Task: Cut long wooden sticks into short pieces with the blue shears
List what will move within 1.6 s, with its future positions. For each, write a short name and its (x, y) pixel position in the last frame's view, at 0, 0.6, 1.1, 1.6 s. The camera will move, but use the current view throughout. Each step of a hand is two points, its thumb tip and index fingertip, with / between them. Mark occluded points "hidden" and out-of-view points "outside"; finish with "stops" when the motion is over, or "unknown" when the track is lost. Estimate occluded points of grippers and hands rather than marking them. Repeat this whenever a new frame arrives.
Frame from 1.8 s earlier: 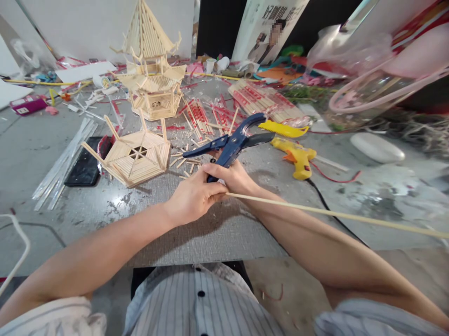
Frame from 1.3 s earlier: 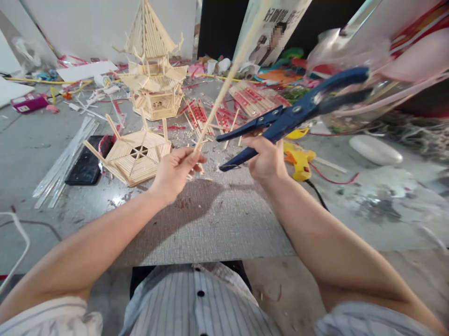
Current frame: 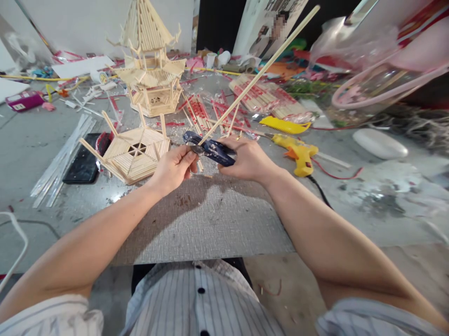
long wooden stick: (255, 78) (238, 81) (230, 87) (222, 101)
right hand: (220, 167)/(210, 146) (224, 170)/(214, 161) (225, 172)/(230, 171) (222, 173)/(231, 171)

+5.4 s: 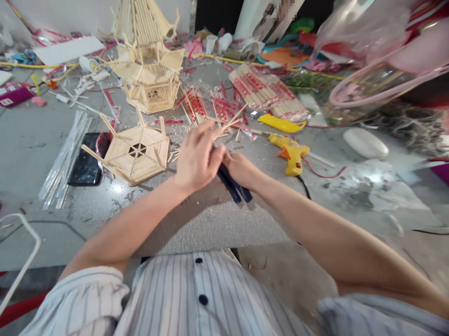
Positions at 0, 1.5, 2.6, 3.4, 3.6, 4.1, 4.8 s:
blue shears: hidden (211, 145) (210, 146) (211, 146) (211, 146) (212, 145) (221, 167)
long wooden stick: (230, 122) (262, 89) (270, 92) (265, 97) (269, 99) (268, 99) (219, 134)
left hand: (225, 149)/(224, 135) (197, 142)/(198, 146) (195, 143)/(198, 146) (197, 145)/(194, 158) (197, 145)/(197, 155) (199, 146)/(200, 152) (198, 157)/(194, 162)

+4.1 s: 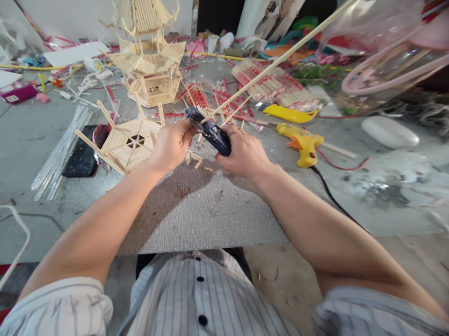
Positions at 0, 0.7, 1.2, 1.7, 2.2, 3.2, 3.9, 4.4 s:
blue shears: (213, 133) (223, 155) (220, 153) (218, 153) (217, 151) (220, 152) (223, 149) (227, 150)
long wooden stick: (275, 63) (221, 120) (219, 120) (216, 121) (216, 119) (222, 117) (228, 109) (234, 114)
left hand: (197, 128)/(199, 136) (198, 146)/(194, 153) (195, 149)/(190, 154) (194, 149)/(189, 155) (193, 150)/(189, 155) (194, 147)/(191, 151) (194, 132)/(192, 138) (199, 135)/(194, 139)
right hand: (218, 155)/(217, 132) (223, 166)/(227, 169) (217, 162)/(228, 171) (216, 162)/(227, 171) (215, 162)/(227, 172) (214, 164)/(225, 168) (224, 165)/(211, 162) (229, 167)/(230, 169)

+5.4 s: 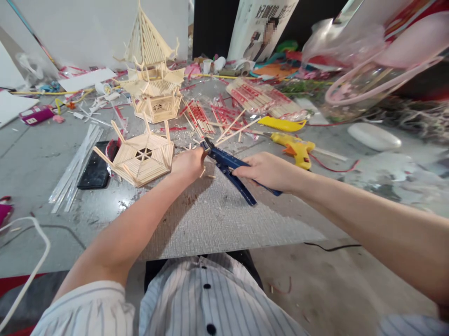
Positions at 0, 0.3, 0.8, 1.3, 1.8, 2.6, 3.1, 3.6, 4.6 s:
blue shears: (230, 165) (223, 153) (215, 143) (214, 141) (215, 143) (218, 144) (225, 145) (223, 148) (218, 147)
long wooden stick: (235, 133) (235, 102) (266, 81) (246, 99) (261, 101) (266, 96) (324, 109) (302, 92) (298, 94)
left hand: (205, 153)/(200, 159) (197, 138)/(195, 148) (199, 137)/(197, 147) (207, 141)/(203, 151) (204, 143)/(199, 146) (212, 146)/(210, 156) (224, 153)/(218, 165) (218, 146)/(215, 158) (206, 141)/(207, 149)
right hand: (233, 172)/(249, 179) (225, 169)/(230, 167) (214, 167)/(222, 169) (213, 161)/(221, 163) (214, 161)/(225, 166) (221, 159)/(223, 160) (227, 171)/(231, 123) (230, 168)/(221, 141) (227, 171)/(218, 143)

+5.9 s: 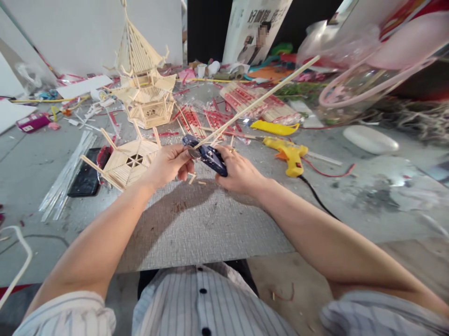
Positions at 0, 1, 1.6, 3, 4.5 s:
blue shears: (208, 156) (210, 155) (209, 155) (211, 171) (209, 171)
long wooden stick: (257, 102) (245, 91) (246, 91) (209, 139) (212, 136)
left hand: (198, 152)/(191, 164) (192, 147)/(191, 159) (192, 147)/(191, 159) (187, 161)/(185, 167) (188, 161)/(184, 166)
right hand: (218, 175)/(208, 150) (219, 172)/(213, 153) (220, 172)/(214, 153) (211, 181)/(222, 187) (197, 174)/(218, 188)

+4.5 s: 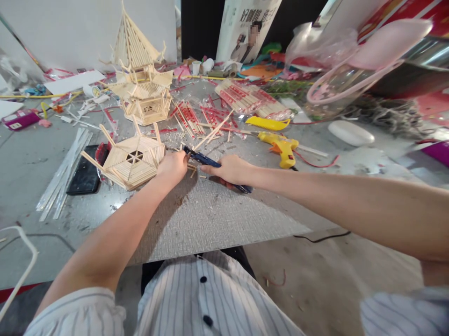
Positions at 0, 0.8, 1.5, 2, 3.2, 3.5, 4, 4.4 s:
blue shears: (210, 164) (210, 137) (217, 131) (218, 131) (211, 156) (210, 154) (214, 160) (218, 159)
short wooden stick piece: hidden (186, 145) hidden hidden (195, 133) (187, 126) (203, 122) (208, 120)
left hand: (189, 156)/(184, 161) (190, 146)/(187, 156) (201, 155)/(196, 164) (205, 163)/(203, 167) (190, 141)/(195, 144) (186, 138)/(190, 149) (192, 140)/(193, 150) (197, 140)/(200, 141)
right hand: (199, 168)/(220, 181) (211, 128)/(204, 152) (225, 121)/(200, 147) (217, 125)/(201, 149) (219, 182)/(219, 186) (214, 176)/(216, 181) (235, 177)/(203, 177) (246, 176)/(203, 185)

